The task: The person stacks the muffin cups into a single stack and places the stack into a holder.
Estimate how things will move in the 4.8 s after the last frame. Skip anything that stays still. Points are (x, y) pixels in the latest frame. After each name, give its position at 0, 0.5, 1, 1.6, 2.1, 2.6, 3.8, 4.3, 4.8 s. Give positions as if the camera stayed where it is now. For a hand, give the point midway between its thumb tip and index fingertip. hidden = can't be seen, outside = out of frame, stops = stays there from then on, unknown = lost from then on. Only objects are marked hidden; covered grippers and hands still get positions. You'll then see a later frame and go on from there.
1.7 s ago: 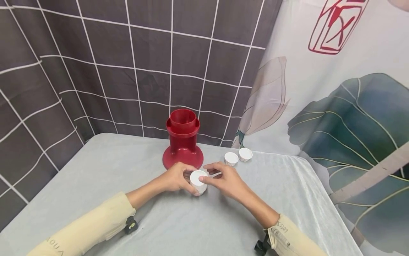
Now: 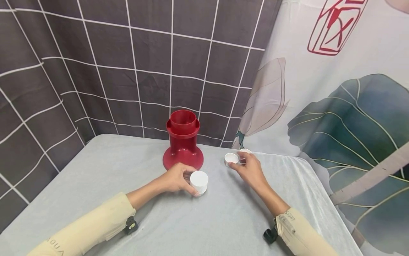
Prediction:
white muffin cup: (231, 159) (231, 159) (230, 159) (229, 160) (229, 160) (228, 160) (214, 162) (209, 163) (206, 165)
right hand: (237, 158) (234, 158) (232, 158) (232, 158) (231, 158) (229, 158) (214, 162) (210, 162) (205, 164)

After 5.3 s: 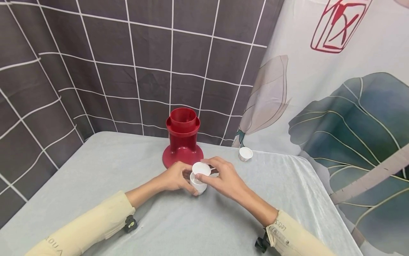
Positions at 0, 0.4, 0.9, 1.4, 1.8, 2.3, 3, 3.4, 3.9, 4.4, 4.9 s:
right hand: (201, 171) (199, 176) (199, 178) (200, 179) (200, 179) (200, 179) (237, 146) (248, 147) (248, 152) stops

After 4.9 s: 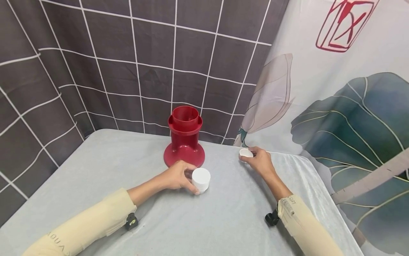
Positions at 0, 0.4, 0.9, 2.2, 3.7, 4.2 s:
white muffin cup: (246, 154) (242, 155) (235, 158) (223, 159) (203, 170) (201, 175)
right hand: (247, 154) (243, 155) (236, 158) (223, 158) (202, 171) (202, 175)

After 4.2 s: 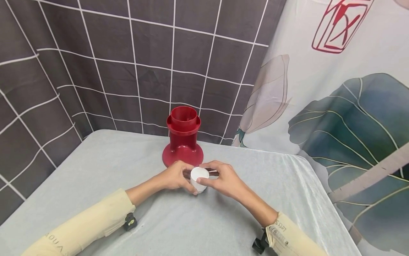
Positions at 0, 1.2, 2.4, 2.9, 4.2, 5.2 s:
stack of white muffin cups: (199, 182) (199, 181) (198, 161) (199, 137) (188, 107) (183, 115)
white muffin cup: (199, 175) (199, 176) (198, 154) (199, 130) (188, 99) (183, 112)
left hand: (202, 185) (202, 185) (198, 159) (197, 131) (188, 98) (184, 112)
right hand: (200, 175) (204, 181) (206, 160) (207, 133) (193, 99) (189, 115)

